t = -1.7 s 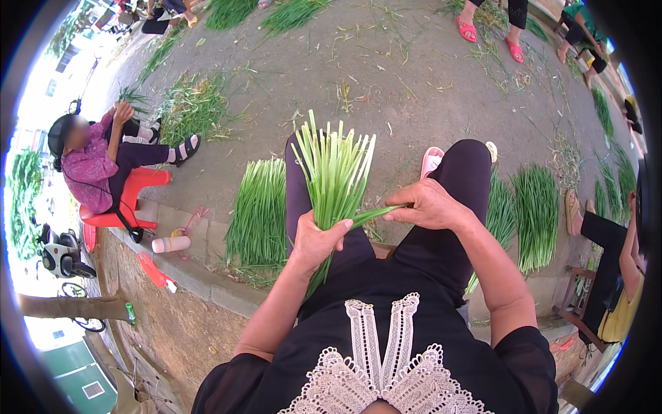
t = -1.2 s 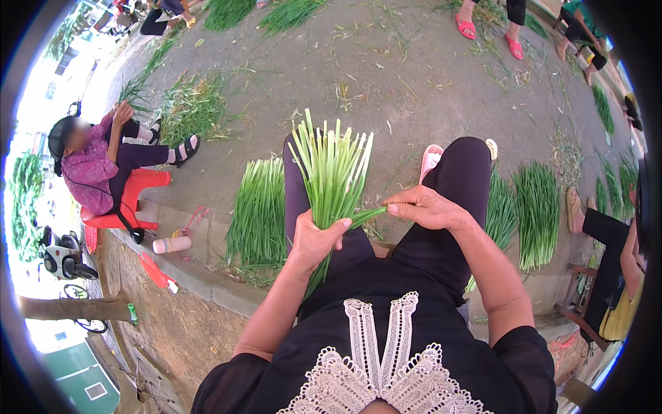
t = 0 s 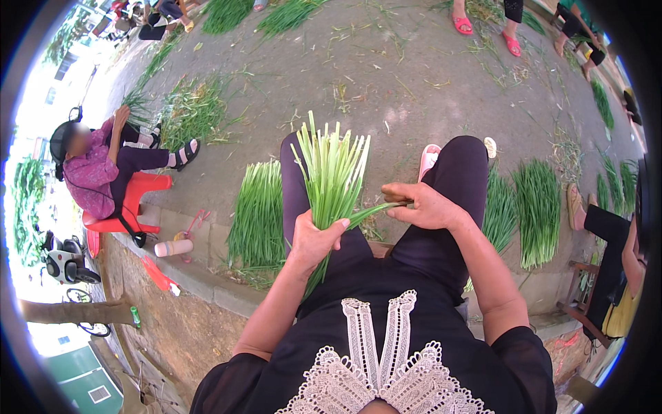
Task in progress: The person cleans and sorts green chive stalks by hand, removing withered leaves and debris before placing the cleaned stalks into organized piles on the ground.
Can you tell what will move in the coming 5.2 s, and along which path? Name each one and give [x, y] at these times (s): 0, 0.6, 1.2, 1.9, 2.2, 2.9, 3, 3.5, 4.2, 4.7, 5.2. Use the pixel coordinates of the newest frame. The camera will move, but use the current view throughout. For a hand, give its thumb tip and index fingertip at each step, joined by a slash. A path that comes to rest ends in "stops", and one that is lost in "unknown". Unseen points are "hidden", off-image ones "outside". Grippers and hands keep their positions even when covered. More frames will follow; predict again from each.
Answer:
large bunch of green chives: [330, 190] [330, 192] [337, 192] [332, 190] [326, 193] [304, 196] [305, 194] [305, 196] [319, 195] [333, 189] [320, 192]
small bunch of green chives: hidden hidden hidden hidden hidden hidden hidden hidden [375, 193] [385, 201] [414, 202]
left hand: [346, 222]/[343, 218] [346, 223]/[343, 220] [350, 223]/[346, 219] [347, 221]/[344, 218] [341, 222]/[338, 219] [325, 219]/[324, 215] [326, 221]/[326, 214] [326, 222]/[326, 213] [335, 224]/[334, 219] [344, 231]/[342, 223] [337, 224]/[336, 219]
right hand: [393, 211]/[382, 188] [397, 207]/[380, 196] [392, 196]/[374, 179] [409, 162]/[395, 142] [438, 130]/[429, 111] [394, 170]/[400, 138] [392, 158]/[396, 135] [414, 133]/[410, 146] [413, 158]/[411, 164] [398, 171]/[381, 171] [482, 143]/[464, 141]

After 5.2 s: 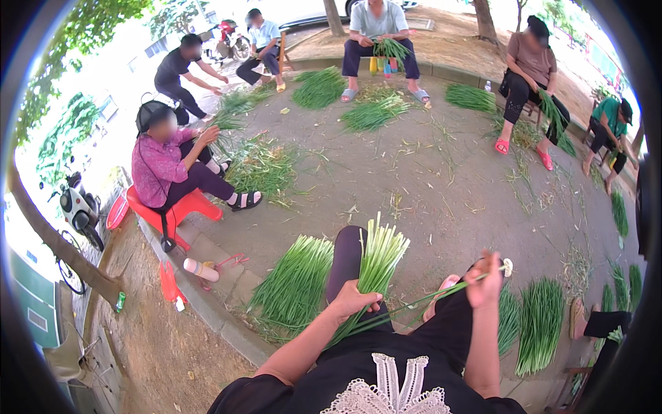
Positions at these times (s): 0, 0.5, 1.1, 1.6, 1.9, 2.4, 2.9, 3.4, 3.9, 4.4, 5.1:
large bunch of green chives: [374, 269] [391, 278] [380, 275] [373, 273] [381, 276] [381, 277] [384, 278] [377, 275] stops
small bunch of green chives: [440, 293] [414, 301] [431, 295] [432, 301] [425, 297] [422, 298] [417, 308] [417, 311] [419, 313] [438, 303] [409, 307]
left hand: [380, 295]/[379, 292] [389, 309]/[393, 297] [387, 301]/[387, 298] [380, 297]/[381, 294] [386, 304]/[387, 299] [387, 304]/[388, 299] [390, 307]/[390, 302] [386, 298]/[386, 293] [388, 300]/[387, 295] [385, 300]/[385, 295] [382, 299]/[380, 297]
right hand: [498, 253]/[485, 252] [427, 268]/[414, 271] [440, 263]/[433, 269] [440, 274]/[435, 279] [432, 271]/[422, 275] [443, 267]/[431, 269] [405, 279]/[406, 289] [409, 284]/[406, 294] [409, 286]/[411, 298] [452, 265]/[450, 267] [421, 263]/[410, 270]

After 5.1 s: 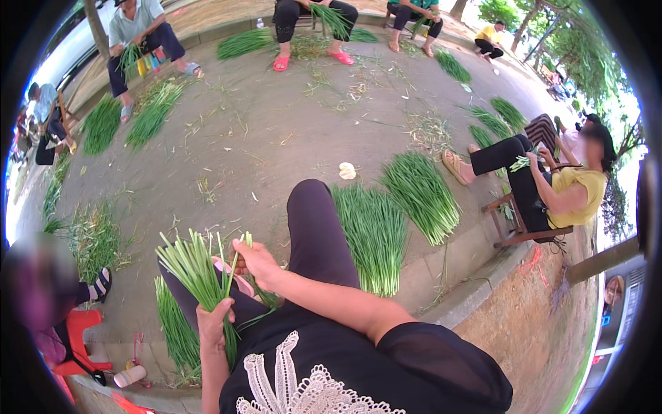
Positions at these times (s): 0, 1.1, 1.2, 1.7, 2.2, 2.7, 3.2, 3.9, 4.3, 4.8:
large bunch of green chives: [205, 284] [198, 288] [192, 289] [138, 323] [119, 341] [160, 313] [188, 293] [199, 289] [195, 288] [202, 285]
small bunch of green chives: [259, 286] [254, 278] [256, 268] [313, 170] [219, 158] [228, 297] [231, 283] [237, 291] [243, 288] [247, 290]
left hand: [228, 299]/[227, 297] [219, 302]/[220, 295] [213, 302]/[213, 295] [155, 323]/[151, 317] [140, 342]/[132, 333] [184, 329]/[178, 317] [215, 314]/[212, 304] [225, 313]/[223, 305] [217, 304]/[217, 297] [226, 304]/[224, 296]
right hand: [236, 240]/[231, 253] [234, 237]/[229, 250] [248, 220]/[240, 232] [368, 132]/[356, 133] [274, 91]/[256, 98] [201, 247]/[205, 256] [220, 237]/[215, 247] [205, 250]/[210, 252] [217, 242]/[218, 248] [225, 238]/[228, 244]

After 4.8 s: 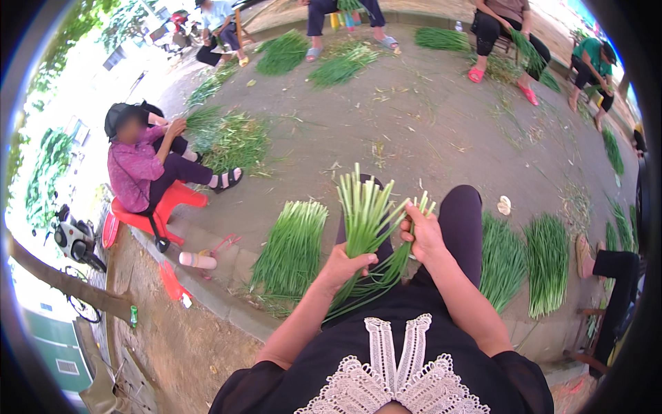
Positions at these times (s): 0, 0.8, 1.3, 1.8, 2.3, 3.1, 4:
large bunch of green chives: [361, 230] [339, 228] [346, 226] [350, 221] [338, 223] [332, 219] [307, 216]
small bunch of green chives: [399, 256] [394, 248] [423, 249] [399, 241] [386, 243] [407, 231] [364, 254]
left hand: [373, 257]/[374, 250] [355, 244]/[357, 241] [359, 253]/[362, 248] [363, 247]/[366, 241] [351, 240]/[351, 234] [346, 237]/[347, 232] [316, 233]/[326, 234]
right hand: [408, 203]/[407, 210] [422, 197]/[413, 201] [438, 187]/[435, 192] [396, 187]/[394, 193] [403, 186]/[392, 192] [451, 175]/[446, 180] [366, 194]/[365, 198]

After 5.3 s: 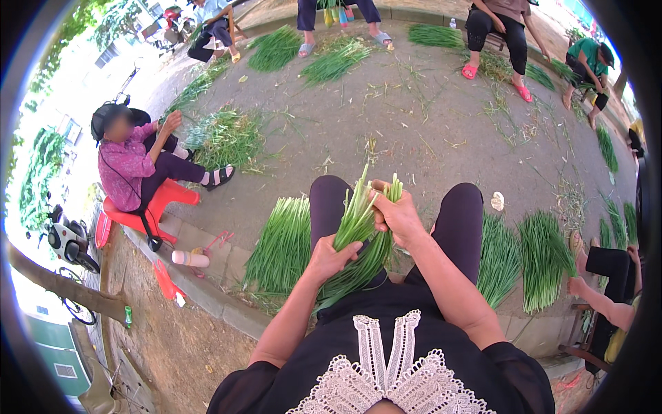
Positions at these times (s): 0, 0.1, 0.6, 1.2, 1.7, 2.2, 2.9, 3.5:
small bunch of green chives: [378, 248] [378, 249] [379, 245] [378, 245] [380, 247] [398, 262] [386, 255] [385, 256]
left hand: [359, 244]/[356, 244] [360, 244]/[356, 244] [353, 236]/[356, 237] [354, 236]/[356, 237] [357, 239]/[357, 240] [351, 232]/[353, 238] [365, 242]/[359, 244] [360, 234]/[360, 240]
right hand: [371, 194]/[369, 190] [371, 195]/[369, 191] [382, 193]/[382, 194] [384, 190]/[381, 185] [379, 191]/[378, 191] [414, 212]/[415, 217] [380, 211]/[381, 198] [384, 210]/[381, 208]

